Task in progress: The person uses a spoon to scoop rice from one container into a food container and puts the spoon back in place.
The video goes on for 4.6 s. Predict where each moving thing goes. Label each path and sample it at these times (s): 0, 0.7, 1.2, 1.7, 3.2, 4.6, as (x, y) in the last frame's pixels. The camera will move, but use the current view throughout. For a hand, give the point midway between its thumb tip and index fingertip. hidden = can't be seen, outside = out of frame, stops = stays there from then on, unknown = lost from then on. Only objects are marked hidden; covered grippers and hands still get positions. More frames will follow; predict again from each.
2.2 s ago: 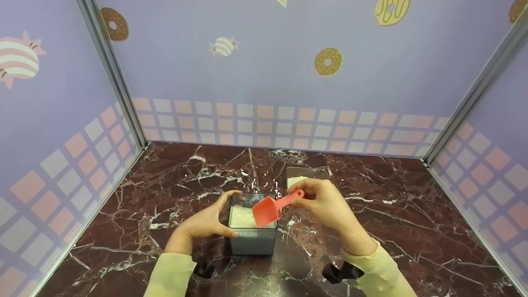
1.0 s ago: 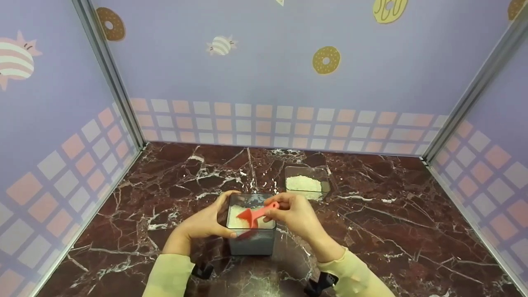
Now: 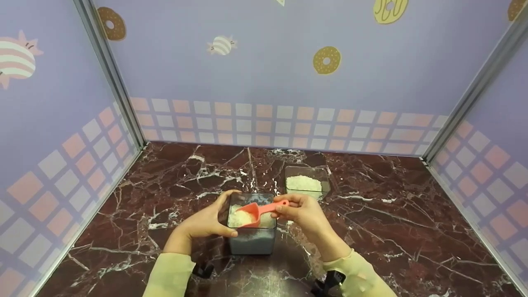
red plastic scoop: (256, 211) (259, 207) (266, 199) (293, 180) (332, 175) (317, 168)
right hand: (272, 201) (279, 198) (286, 192) (314, 177) (342, 171) (339, 170)

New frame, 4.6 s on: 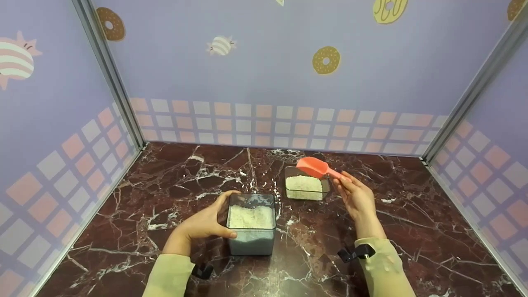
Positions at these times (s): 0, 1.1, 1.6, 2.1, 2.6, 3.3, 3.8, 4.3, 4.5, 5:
red plastic scoop: (317, 168) (277, 196) (268, 208) (267, 211) (265, 214) (258, 212) (257, 210) (258, 208) (258, 207) (263, 203)
right hand: (339, 171) (290, 182) (272, 187) (269, 197) (269, 204) (264, 203) (268, 200) (276, 199) (277, 198) (282, 194)

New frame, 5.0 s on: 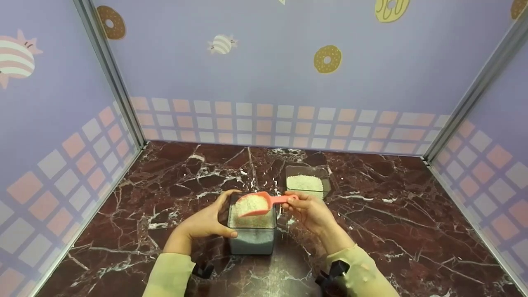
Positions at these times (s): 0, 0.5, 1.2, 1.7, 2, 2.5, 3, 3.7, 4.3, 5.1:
red plastic scoop: (264, 202) (277, 191) (315, 172) (321, 176) (328, 175) (335, 173) (333, 169) (325, 173) (313, 169) (271, 196)
right hand: (283, 194) (297, 184) (334, 171) (336, 173) (343, 172) (347, 168) (344, 166) (344, 173) (335, 166) (281, 187)

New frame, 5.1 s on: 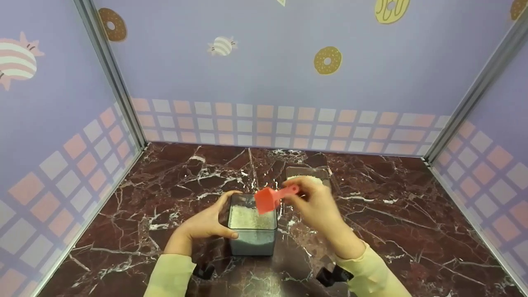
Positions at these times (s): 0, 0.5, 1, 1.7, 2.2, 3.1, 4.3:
red plastic scoop: (271, 197) (265, 208) (268, 207) (258, 206) (255, 207) (256, 207) (266, 198)
right hand: (282, 188) (264, 196) (273, 194) (262, 195) (259, 198) (272, 194) (286, 190)

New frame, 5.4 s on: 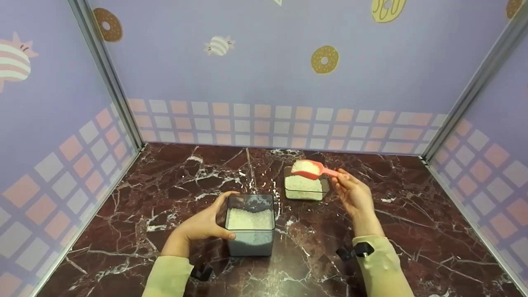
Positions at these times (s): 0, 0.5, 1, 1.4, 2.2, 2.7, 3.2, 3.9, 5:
red plastic scoop: (315, 170) (322, 175) (333, 172) (332, 167) (313, 164) (280, 188) (264, 205) (258, 206) (252, 207)
right hand: (336, 169) (337, 171) (344, 167) (341, 163) (335, 163) (301, 178) (268, 196) stops

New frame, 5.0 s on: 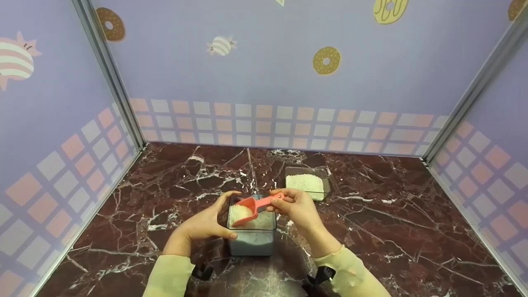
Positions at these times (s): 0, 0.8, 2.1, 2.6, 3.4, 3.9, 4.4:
red plastic scoop: (253, 207) (259, 203) (315, 167) (320, 172) (333, 168) (325, 170) (304, 167)
right hand: (268, 193) (278, 193) (334, 167) (334, 168) (343, 164) (345, 169) (329, 164)

